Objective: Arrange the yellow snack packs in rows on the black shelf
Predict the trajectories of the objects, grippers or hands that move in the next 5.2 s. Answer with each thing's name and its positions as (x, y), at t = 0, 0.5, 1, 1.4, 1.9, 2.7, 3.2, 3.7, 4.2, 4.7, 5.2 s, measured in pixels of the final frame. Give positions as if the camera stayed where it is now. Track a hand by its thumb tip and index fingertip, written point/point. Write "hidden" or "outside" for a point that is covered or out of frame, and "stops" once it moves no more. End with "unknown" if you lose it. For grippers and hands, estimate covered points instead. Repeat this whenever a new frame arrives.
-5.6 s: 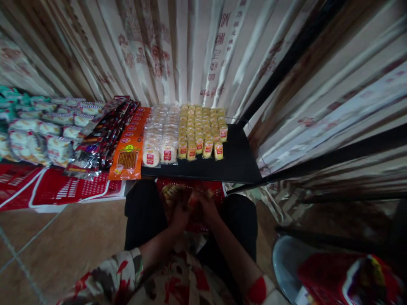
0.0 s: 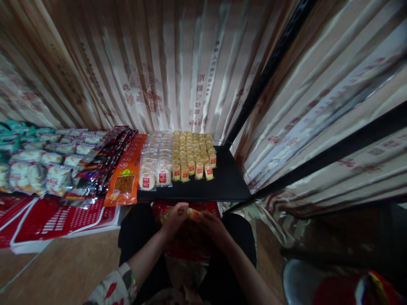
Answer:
yellow snack pack with red label: (194, 215) (202, 206) (227, 178) (219, 164) (215, 164) stops
yellow snack pack with red label: hidden hidden hidden hidden hidden hidden hidden hidden (194, 211) (206, 207) (226, 180)
left hand: (190, 213)/(189, 206) (201, 205)/(202, 193) (218, 184)/(221, 178) (211, 190)/(214, 183) (210, 188)/(212, 181) (190, 225)/(194, 221) unknown
right hand: (199, 215)/(196, 213) (205, 212)/(204, 206) (224, 182)/(227, 178) (217, 167)/(220, 163) (213, 168)/(216, 164) (190, 217)/(186, 217) (184, 237)/(181, 237) (184, 232)/(179, 227) (199, 217)/(197, 215) (208, 214)/(207, 204) (224, 184)/(225, 177)

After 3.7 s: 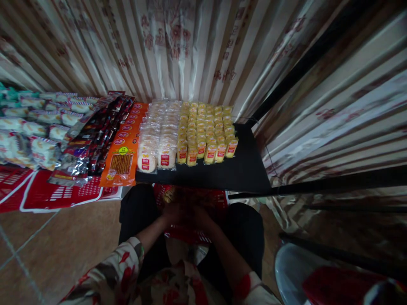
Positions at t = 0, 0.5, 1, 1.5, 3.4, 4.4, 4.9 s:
yellow snack pack with red label: hidden (200, 198) (214, 196) (243, 168) (236, 118) stops
right hand: (186, 216)/(182, 209) (206, 209)/(203, 204) (217, 207)/(217, 194) (243, 175)/(245, 164) (242, 126)/(242, 119) (191, 208)/(186, 197) unknown

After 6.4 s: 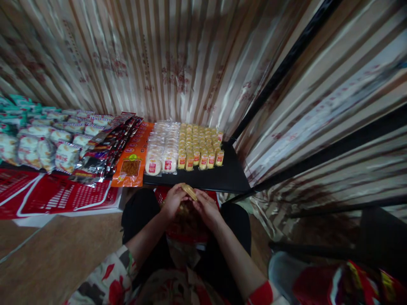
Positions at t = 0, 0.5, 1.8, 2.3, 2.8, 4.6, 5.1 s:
yellow snack pack with red label: (189, 191) (204, 185) (222, 141) stops
left hand: (189, 191)/(187, 186) (204, 182)/(203, 175) (228, 150)/(229, 146) (231, 149)/(231, 148) (235, 153)/(239, 152) (169, 202)/(171, 202) (183, 192)/(183, 198)
right hand: (195, 193)/(194, 191) (208, 189)/(210, 188) (225, 145)/(224, 143) (222, 146)/(221, 140) (232, 142)/(230, 141) (182, 205)/(178, 202) (190, 205)/(188, 197)

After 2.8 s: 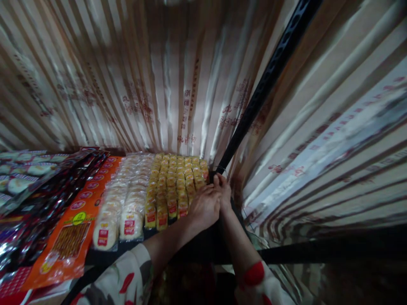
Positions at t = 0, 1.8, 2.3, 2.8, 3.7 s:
yellow snack pack with red label: hidden hidden (151, 296) (167, 295) (230, 202)
left hand: (219, 202)/(225, 198) (137, 282)/(140, 279) (147, 277)/(144, 294) (158, 287)/(156, 288) (224, 227)/(233, 218)
right hand: (216, 177)/(215, 174) (156, 283)/(153, 275) (159, 303)/(158, 282) (179, 289)/(185, 264) (227, 204)/(232, 193)

